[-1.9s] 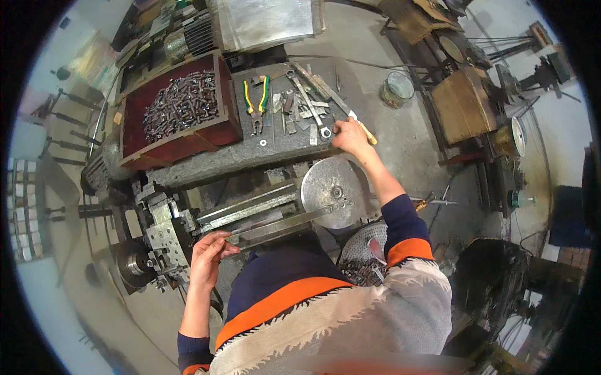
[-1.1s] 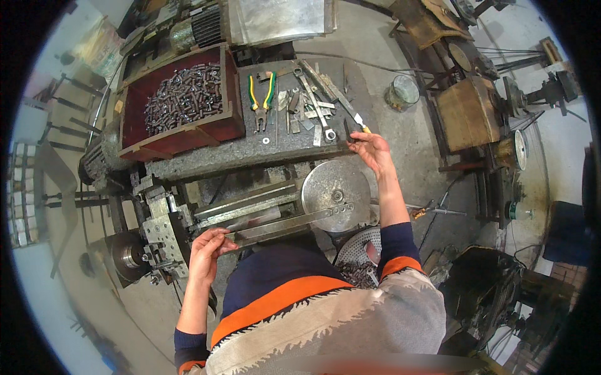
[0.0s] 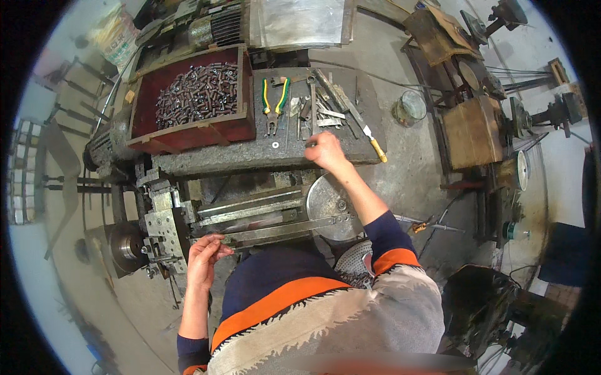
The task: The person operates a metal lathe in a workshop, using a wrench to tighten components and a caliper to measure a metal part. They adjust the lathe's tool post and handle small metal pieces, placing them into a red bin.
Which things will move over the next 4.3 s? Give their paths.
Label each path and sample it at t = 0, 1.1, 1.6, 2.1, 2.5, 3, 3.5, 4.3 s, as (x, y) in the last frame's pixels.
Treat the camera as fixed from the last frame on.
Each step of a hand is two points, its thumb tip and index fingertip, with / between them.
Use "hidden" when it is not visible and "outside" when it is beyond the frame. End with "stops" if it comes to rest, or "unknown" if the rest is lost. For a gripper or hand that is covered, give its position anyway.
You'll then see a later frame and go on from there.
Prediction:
flat steel bar: hidden (316, 133) (230, 227) (202, 239) (197, 234) (194, 244) (198, 240) (201, 244)
left hand: (216, 240)/(222, 237) (217, 243)/(224, 239) (220, 233)/(230, 219) (195, 238)/(199, 235) (189, 234)/(193, 238) (172, 235)/(187, 240) (179, 234)/(185, 230) (179, 239)/(181, 226)
right hand: (309, 150)/(310, 143) (336, 141)/(321, 138) (265, 206)/(242, 226) (229, 252)/(221, 249) (226, 251)/(208, 245) (218, 256)/(214, 256) (223, 240)/(225, 250) (224, 253)/(226, 254)

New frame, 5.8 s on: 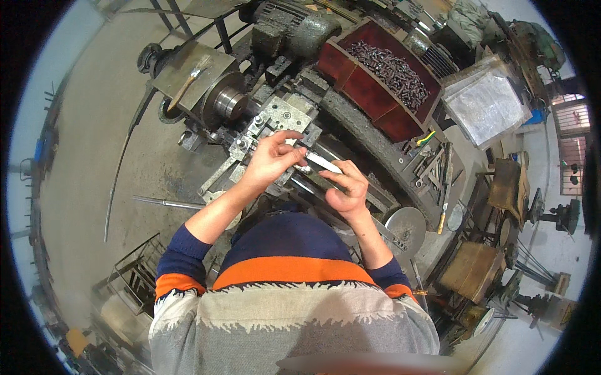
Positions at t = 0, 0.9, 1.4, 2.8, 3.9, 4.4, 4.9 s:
flat steel bar: (324, 163) (312, 164) (308, 169) (318, 169) stops
left hand: (304, 152)/(304, 139) (287, 164)/(295, 147) (294, 163)/(300, 158) (301, 166)/(307, 153) (298, 160)/(307, 156) (295, 163)/(305, 158) (294, 167)/(308, 154)
right hand: (331, 190)/(325, 172) (326, 191)/(313, 173) (328, 190)/(312, 183) (316, 198)/(315, 175) (324, 202)/(314, 180) stops

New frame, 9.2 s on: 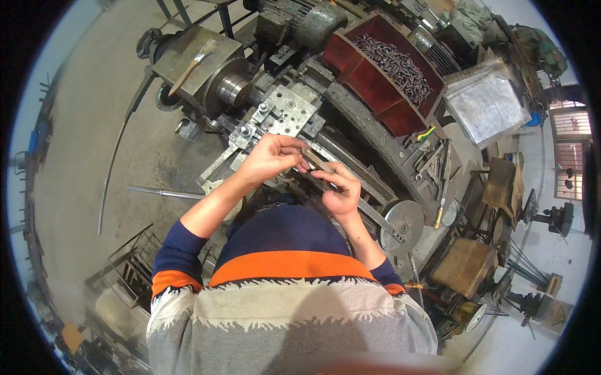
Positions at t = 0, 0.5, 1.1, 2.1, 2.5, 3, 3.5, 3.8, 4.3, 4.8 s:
flat steel bar: (318, 161) (321, 163) (321, 170) (321, 165) (318, 165) (322, 162) (306, 140) (315, 149) (392, 202) (401, 213)
left hand: (299, 158)/(308, 150) (303, 159)/(313, 152) (300, 162)/(314, 158) (301, 153)/(313, 153) (303, 146)/(311, 148) (295, 160)/(307, 145) (241, 121)/(253, 98) (241, 120)/(245, 99) (234, 119)/(245, 95) (255, 114)/(267, 100)
right hand: (327, 191)/(315, 173) (327, 192)/(319, 173) (327, 195)/(323, 175) (322, 187)/(321, 171) (343, 187)/(323, 176) (342, 183)/(327, 172) (312, 167)/(307, 151) (323, 176)/(322, 161) (386, 219)/(393, 211) (401, 229)/(405, 224)

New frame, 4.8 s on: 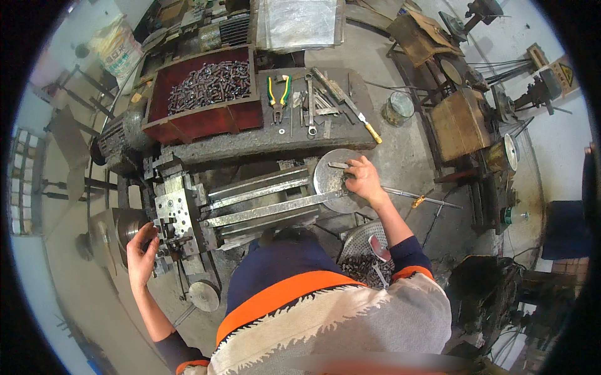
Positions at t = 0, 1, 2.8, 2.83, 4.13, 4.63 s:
silver ring wrench: (311, 103) (312, 105) (323, 99) stops
left hand: (154, 240)/(152, 223) (209, 222)/(212, 209) (206, 229)/(209, 219) stops
right hand: (349, 180)/(347, 172) (312, 141)/(311, 133) (316, 135)/(310, 131) (314, 136)/(309, 129) (314, 131)/(313, 118) (326, 125)/(331, 118)

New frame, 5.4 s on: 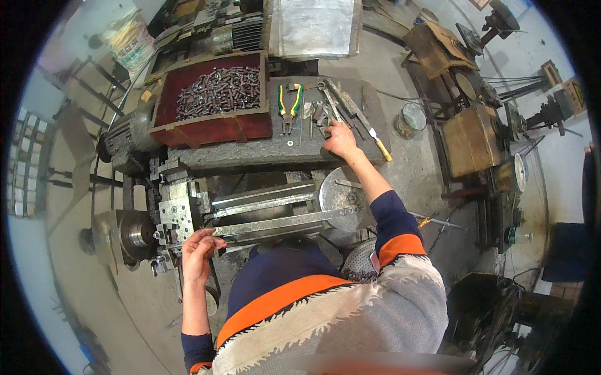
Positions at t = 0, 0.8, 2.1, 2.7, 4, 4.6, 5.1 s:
small flat metal shim: hidden (337, 145) (337, 145) (337, 145) (322, 133) (235, 196) (182, 231)
left hand: (210, 239)/(213, 230) (211, 237)/(214, 227) (213, 236)/(216, 227) (217, 235)/(221, 225) (166, 240)/(152, 221) (172, 241)/(162, 217) (172, 238)/(165, 216)
right hand: (328, 142)/(329, 134) (357, 142)/(359, 134) (459, 239)/(447, 232) (482, 361)/(475, 370) (326, 131)/(327, 127) (252, 196)/(245, 196) (198, 238)/(195, 232)

